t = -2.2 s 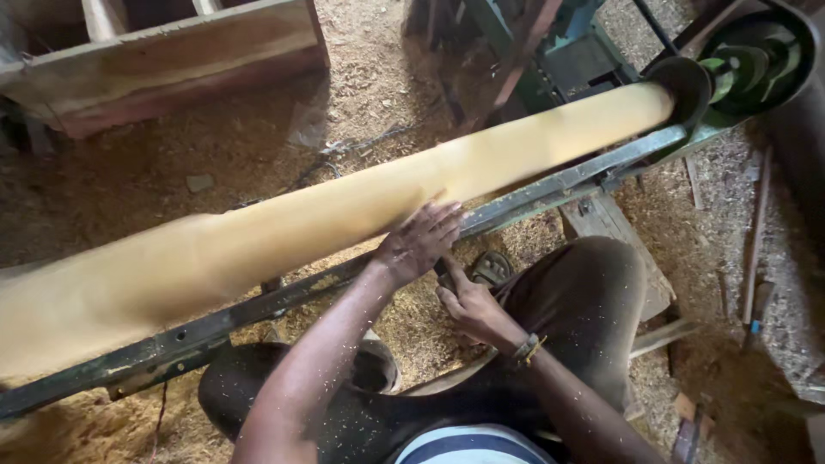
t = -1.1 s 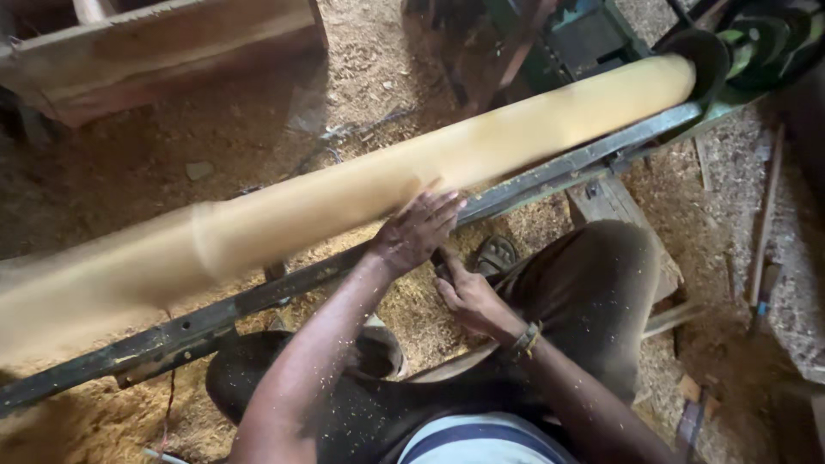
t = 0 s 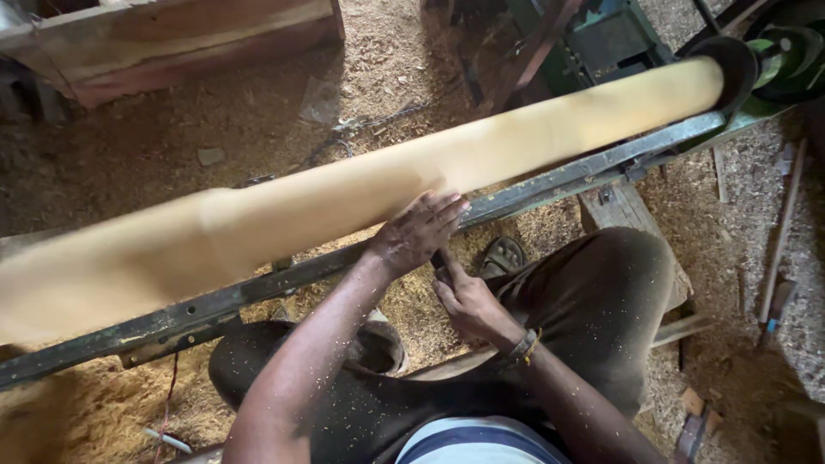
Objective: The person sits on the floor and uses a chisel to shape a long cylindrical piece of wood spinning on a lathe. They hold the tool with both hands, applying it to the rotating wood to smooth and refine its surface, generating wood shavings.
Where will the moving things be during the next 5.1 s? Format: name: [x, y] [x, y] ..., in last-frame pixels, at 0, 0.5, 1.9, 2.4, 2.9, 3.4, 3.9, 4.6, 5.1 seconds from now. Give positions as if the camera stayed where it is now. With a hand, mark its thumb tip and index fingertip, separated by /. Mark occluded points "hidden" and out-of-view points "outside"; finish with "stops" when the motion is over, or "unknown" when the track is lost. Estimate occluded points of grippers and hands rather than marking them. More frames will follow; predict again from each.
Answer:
dark-handled chisel: [438, 260] [435, 262] [427, 268] [424, 270] [418, 269] [416, 271] [412, 268] [406, 269] [402, 270]
left hand: [442, 231]/[461, 210] [436, 235]/[456, 211] [430, 238]/[448, 213] [424, 238]/[443, 215] [419, 243]/[437, 223] [416, 243]/[435, 220] [413, 242]/[431, 221] [409, 245]/[429, 223] [401, 243]/[422, 218]
right hand: [440, 286]/[449, 243] [433, 287]/[442, 242] [427, 292]/[435, 250] [421, 294]/[429, 249] [420, 296]/[430, 252] [413, 296]/[421, 252] [411, 297]/[419, 255] [406, 296]/[412, 253] [403, 299]/[406, 258]

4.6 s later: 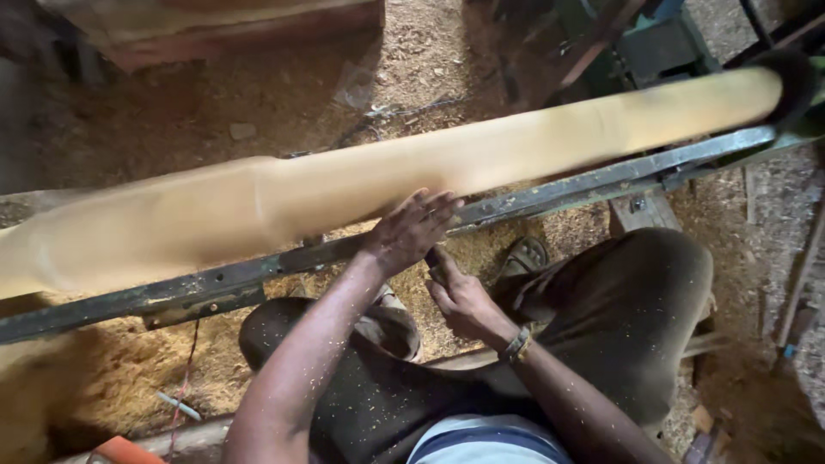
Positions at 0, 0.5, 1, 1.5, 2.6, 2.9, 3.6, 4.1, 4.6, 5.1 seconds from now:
dark-handled chisel: [432, 258] [428, 258] [422, 257] [416, 261] [404, 262] [406, 260] [399, 258] [501, 249] [596, 229] [595, 225]
left hand: [436, 234]/[458, 214] [428, 231]/[452, 207] [424, 232]/[444, 208] [418, 233]/[439, 209] [411, 238]/[426, 214] [405, 238]/[422, 216] [396, 236]/[412, 217] [504, 219]/[525, 198] [600, 200]/[632, 182] [601, 199]/[623, 178]
right hand: [431, 284]/[439, 242] [428, 287]/[433, 246] [423, 286]/[430, 244] [415, 285]/[420, 237] [410, 288]/[412, 241] [409, 291]/[410, 243] [404, 290]/[402, 237] [500, 280]/[505, 242] [599, 254]/[605, 219] [597, 250]/[603, 216]

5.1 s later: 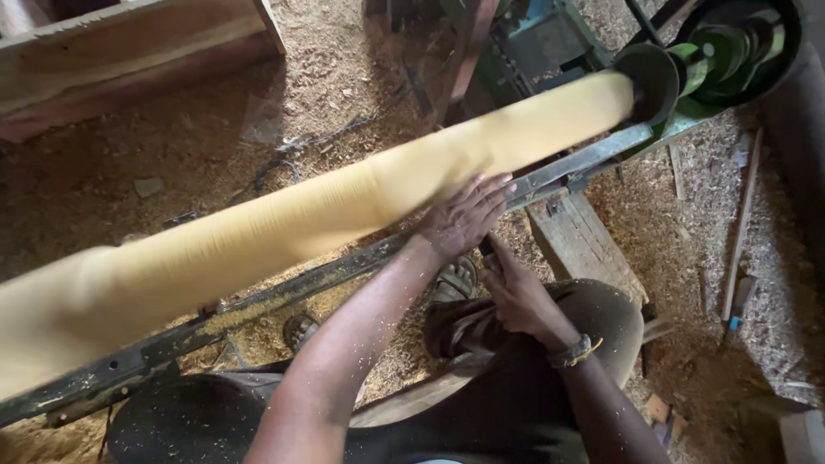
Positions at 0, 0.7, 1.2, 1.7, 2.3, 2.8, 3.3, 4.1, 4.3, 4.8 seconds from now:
dark-handled chisel: [485, 245] [476, 249] [469, 250] [462, 252] [453, 256] [451, 257] [444, 258] [439, 263] [437, 263] [432, 265]
left hand: [490, 216]/[508, 192] [484, 216]/[499, 192] [472, 214]/[491, 192] [471, 219]/[485, 194] [459, 222]/[473, 197] [455, 227]/[468, 202] [447, 225]/[465, 201] [435, 233]/[454, 203] [440, 228]/[455, 199] [435, 232]/[448, 202]
right hand: [483, 273]/[490, 235] [473, 277]/[482, 233] [469, 278]/[480, 236] [463, 284]/[472, 240] [454, 285]/[461, 242] [451, 284]/[456, 245] [444, 289]/[451, 245] [439, 295]/[445, 247] [438, 296]/[443, 248] [431, 293]/[437, 244]

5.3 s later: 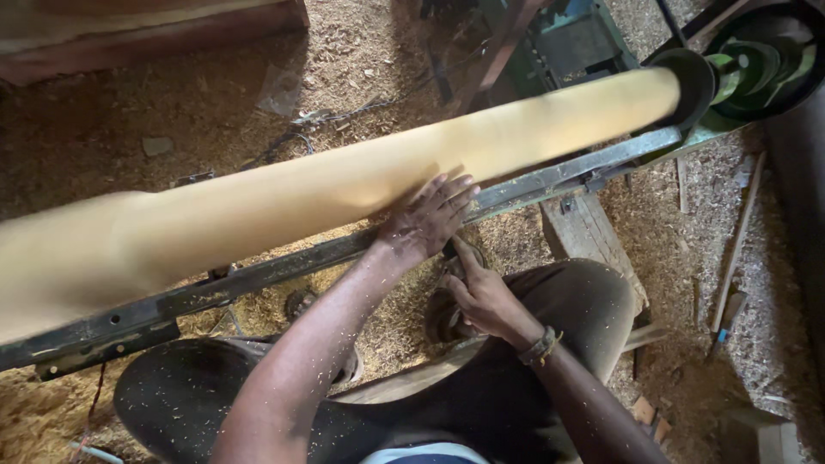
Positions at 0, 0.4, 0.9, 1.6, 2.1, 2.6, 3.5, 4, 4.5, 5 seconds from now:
dark-handled chisel: [449, 250] [443, 252] [437, 254] [425, 258] [454, 245] [464, 244] [483, 237] [494, 237] stops
left hand: [449, 216]/[469, 189] [447, 220]/[468, 194] [438, 223]/[458, 195] [421, 227]/[448, 203] [473, 211]/[489, 186] [477, 214]/[493, 196] [496, 202]/[515, 185] [509, 202]/[527, 180] [507, 204]/[523, 189] [511, 198]/[523, 186]
right hand: [449, 280]/[460, 237] [444, 282]/[454, 239] [436, 284]/[445, 237] [425, 286]/[432, 241] [455, 271]/[465, 233] [463, 266]/[474, 232] [487, 261]/[497, 230] [495, 258]/[507, 224] [496, 258]/[509, 223] [502, 287]/[504, 240]

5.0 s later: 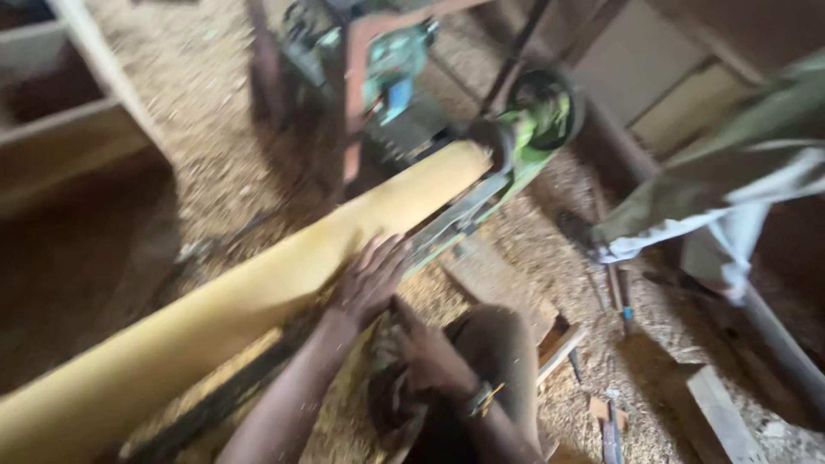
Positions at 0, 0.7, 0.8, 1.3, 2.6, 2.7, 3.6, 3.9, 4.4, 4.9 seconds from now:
dark-handled chisel: [392, 309] [406, 298] [406, 300] [405, 298] [412, 291] [412, 291] [424, 288] [426, 288] [426, 288] [370, 325]
left hand: [399, 268]/[406, 253] [407, 263]/[417, 246] [403, 263]/[418, 247] [406, 263]/[420, 244] [415, 260]/[426, 240] [414, 258]/[426, 240] [426, 254]/[437, 237] [433, 250]/[441, 231] [430, 253]/[436, 232] [362, 285]/[370, 263]
right hand: [414, 358]/[397, 314] [409, 325]/[414, 291] [404, 324]/[410, 287] [406, 321]/[412, 286] [410, 314]/[416, 279] [410, 313]/[416, 278] [420, 310]/[427, 276] [423, 307]/[431, 275] [423, 313]/[433, 279] [374, 351]/[371, 303]

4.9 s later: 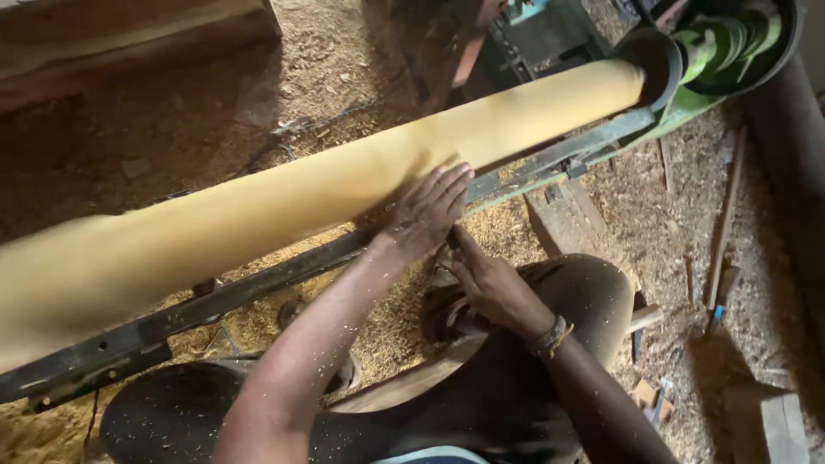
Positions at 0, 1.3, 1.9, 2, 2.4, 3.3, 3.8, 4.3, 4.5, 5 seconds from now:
dark-handled chisel: [452, 240] [434, 235] [434, 234] [427, 237] [426, 238] [415, 245] [405, 247] [469, 225] [466, 225] [447, 228]
left hand: [452, 199]/[465, 179] [433, 206]/[446, 186] [436, 199]/[446, 174] [434, 202]/[443, 175] [428, 204]/[442, 178] [417, 207]/[432, 181] [402, 212]/[420, 185] [484, 188]/[497, 161] [477, 189]/[490, 160] [453, 193]/[468, 168]
right hand: [455, 265]/[461, 218] [443, 268]/[447, 224] [427, 263]/[432, 212] [428, 265]/[435, 213] [425, 266]/[431, 217] [417, 273]/[423, 223] [408, 274]/[410, 225] [466, 253]/[475, 210] [465, 253]/[474, 212] [448, 255]/[455, 210]

